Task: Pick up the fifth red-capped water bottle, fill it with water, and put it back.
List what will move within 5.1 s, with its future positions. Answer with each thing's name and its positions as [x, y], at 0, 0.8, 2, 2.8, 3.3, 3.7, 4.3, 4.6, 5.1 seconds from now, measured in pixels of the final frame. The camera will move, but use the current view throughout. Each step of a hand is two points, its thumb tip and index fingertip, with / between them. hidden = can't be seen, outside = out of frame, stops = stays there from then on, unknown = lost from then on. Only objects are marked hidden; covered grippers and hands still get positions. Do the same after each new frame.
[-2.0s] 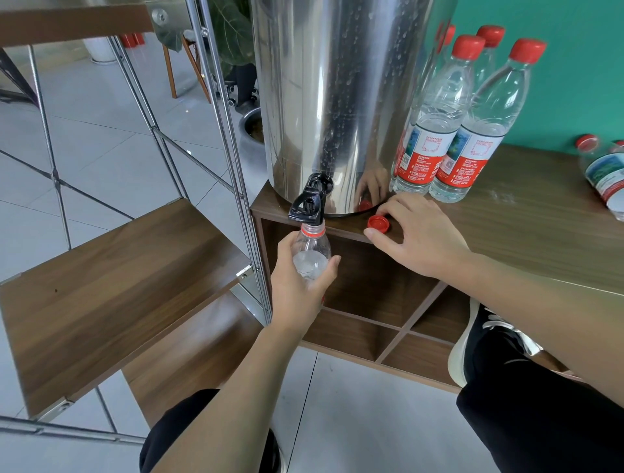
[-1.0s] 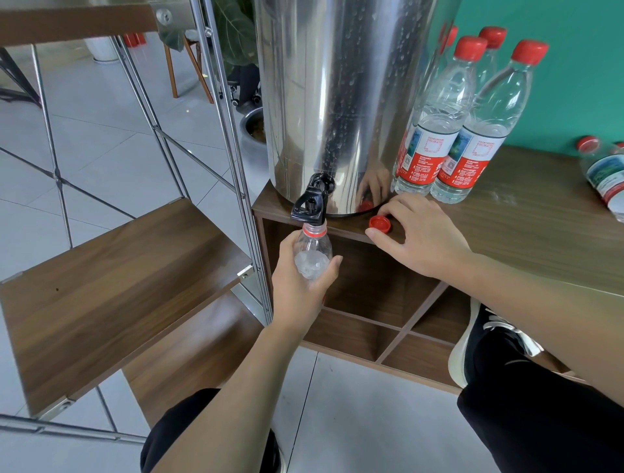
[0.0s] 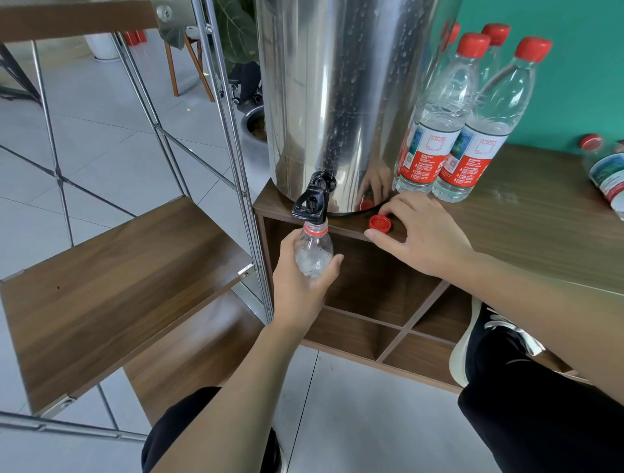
right hand: [371, 230]/[382, 216] [370, 229]/[382, 215] [370, 231]/[382, 215] [370, 230]/[381, 214] [370, 231]/[381, 215] [370, 230]/[381, 215] [369, 231]/[381, 216] [374, 228]/[383, 211] [323, 213]/[327, 182]

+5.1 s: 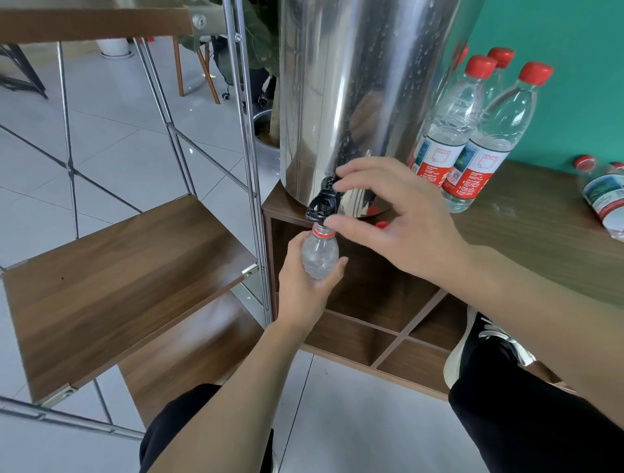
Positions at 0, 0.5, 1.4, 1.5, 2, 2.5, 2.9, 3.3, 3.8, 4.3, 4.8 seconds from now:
clear water bottle with red label: [319, 260] [319, 260] [318, 259] [318, 260] [319, 260] [318, 260] [319, 263] [317, 267] [326, 285] [334, 292] [335, 296]
red bottle cap: [381, 224] [381, 224] [381, 224] [381, 224] [381, 224] [381, 224] [381, 224] [366, 238] [350, 246] [361, 250] [356, 257]
black dispenser tap lever: [322, 207] [320, 208] [318, 205] [318, 205] [321, 190] [324, 169] stops
left hand: [346, 260]/[316, 232] [344, 259]/[315, 232] [345, 259]/[314, 230] [345, 259]/[314, 231] [345, 259]/[315, 231] [343, 260]/[313, 232] [346, 262]/[316, 233] [344, 270]/[314, 241] [357, 290]/[334, 252] [367, 294]/[341, 252] [367, 301]/[345, 259]
right hand: [335, 215]/[339, 186] [321, 224]/[322, 203] [322, 220]/[324, 190] [323, 220]/[325, 190] [322, 196]/[334, 184] [340, 159]/[343, 170] [370, 228]/[389, 214] [356, 250]/[357, 226] [350, 262]/[342, 233] [361, 264]/[337, 240] [346, 272]/[343, 248]

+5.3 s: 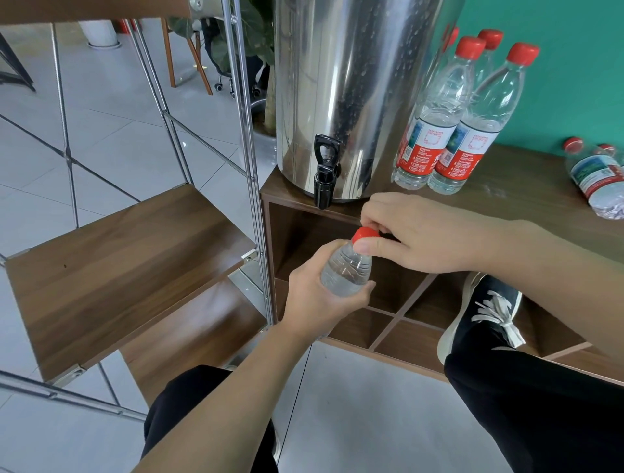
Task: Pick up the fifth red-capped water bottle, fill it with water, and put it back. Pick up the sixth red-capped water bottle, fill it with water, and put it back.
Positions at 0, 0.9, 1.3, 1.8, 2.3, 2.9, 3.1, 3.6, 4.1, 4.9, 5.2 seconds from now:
clear water bottle with red label: [343, 275] [418, 205] [515, 169] [541, 165] [539, 149] [519, 118] [514, 120] [526, 115] stops
red bottle cap: [366, 236] [432, 138] [547, 97] [585, 92] [597, 76] [559, 49] [550, 53] [560, 47] stops
clear water bottle with red label: [598, 178] [598, 178] [598, 178] [598, 178] [598, 178] [598, 178] [598, 178] [598, 178] [603, 173] [546, 207] [525, 209]
red bottle cap: [572, 144] [572, 144] [572, 144] [572, 144] [572, 144] [572, 144] [572, 144] [572, 144] [585, 143] [562, 173] [543, 174]
left hand: [372, 282]/[352, 241] [466, 199]/[416, 159] [569, 151]/[525, 121] [526, 181]/[498, 150] [461, 211]/[436, 209] [467, 212]/[437, 204] [463, 211]/[434, 205] [494, 229]/[475, 217] [518, 228]/[495, 213] [472, 237]/[457, 223] [493, 217]/[480, 203]
right hand: [355, 244]/[373, 238] [495, 252]/[486, 250] [524, 255]/[517, 239] [521, 237]/[536, 209] [493, 201]/[513, 178] [479, 165]/[490, 152] [477, 167]/[488, 158] [554, 213]/[556, 201] [595, 201]/[603, 183] [542, 238]/[540, 216] [562, 233]/[555, 218]

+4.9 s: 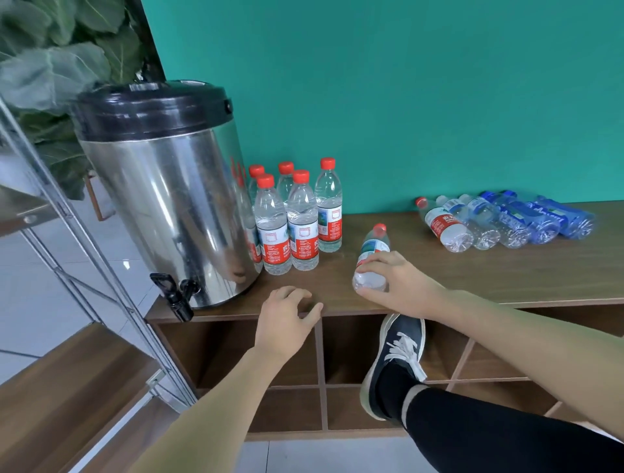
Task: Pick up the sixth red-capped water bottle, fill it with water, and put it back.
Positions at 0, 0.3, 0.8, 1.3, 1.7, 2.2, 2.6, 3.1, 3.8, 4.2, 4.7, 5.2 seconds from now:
clear water bottle with red label: [371, 258] [353, 268] [346, 254] [322, 299] [264, 333] [231, 358] [204, 368] [196, 369] [189, 383] [196, 379] [184, 372] [185, 360]
red bottle cap: [379, 228] [364, 235] [358, 227] [358, 244] [292, 282] [247, 310] [226, 334] [217, 338] [224, 319] [242, 306] stops
left hand: [318, 302]/[309, 293] [315, 286]/[308, 276] [355, 276]/[338, 250] [324, 342]/[300, 302] [281, 352]/[256, 311] [250, 366]/[229, 330] [227, 372]/[208, 341] [217, 375]/[201, 343] [213, 381]/[200, 349] [221, 373]/[199, 352] [206, 360]/[176, 349] [205, 350]/[177, 335]
right hand: [360, 289]/[358, 271] [361, 285]/[360, 272] [393, 287]/[397, 283] [345, 257]/[348, 261] [266, 302]/[273, 297] [225, 308]/[251, 318] [211, 319]/[237, 331] [205, 326]/[222, 338] [227, 332]/[214, 312] [238, 321]/[245, 299] [189, 307]/[202, 282] [145, 278]/[152, 276]

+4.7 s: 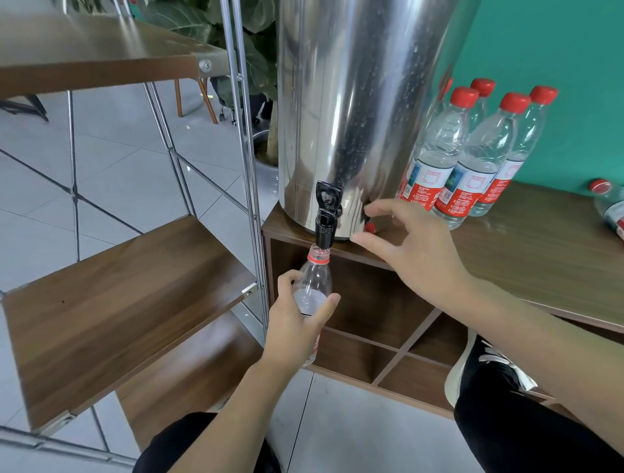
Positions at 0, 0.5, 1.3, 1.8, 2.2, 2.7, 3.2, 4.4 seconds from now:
clear water bottle with red label: [310, 299] [313, 288] stops
black dispenser tap lever: [329, 196] [327, 193] [313, 231] stops
left hand: [335, 296]/[303, 273] [340, 285]/[304, 258] stops
right hand: [356, 236]/[364, 210] [328, 187]/[329, 187] [344, 231]/[345, 221] [374, 251]/[390, 235] [370, 249]/[385, 243] stops

